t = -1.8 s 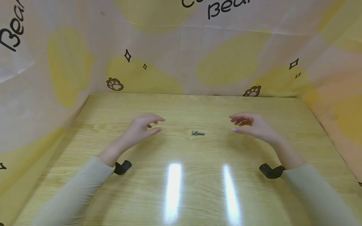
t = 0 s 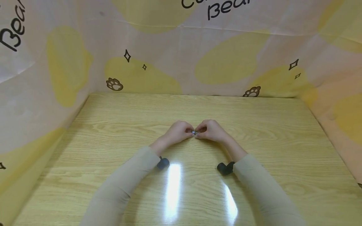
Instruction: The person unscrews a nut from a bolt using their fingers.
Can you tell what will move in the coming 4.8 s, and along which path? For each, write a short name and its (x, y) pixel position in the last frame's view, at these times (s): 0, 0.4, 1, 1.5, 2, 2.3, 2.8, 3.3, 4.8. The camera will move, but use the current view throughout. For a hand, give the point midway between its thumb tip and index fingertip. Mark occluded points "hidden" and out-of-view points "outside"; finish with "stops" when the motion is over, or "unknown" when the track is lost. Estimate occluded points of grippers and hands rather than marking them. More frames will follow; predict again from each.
silver metal bolt: (196, 133) (195, 132) (199, 127) (199, 126) (202, 124) (198, 125) (196, 125) stops
small silver hex nut: (196, 133) (195, 132) (198, 127) (199, 126) (200, 124) (199, 125) (198, 125) stops
left hand: (193, 134) (193, 134) (195, 129) (197, 128) (196, 127) (196, 126) (194, 127) (193, 129) (192, 130)
right hand: (193, 135) (193, 134) (195, 130) (198, 126) (197, 124) (197, 124) (196, 123) stops

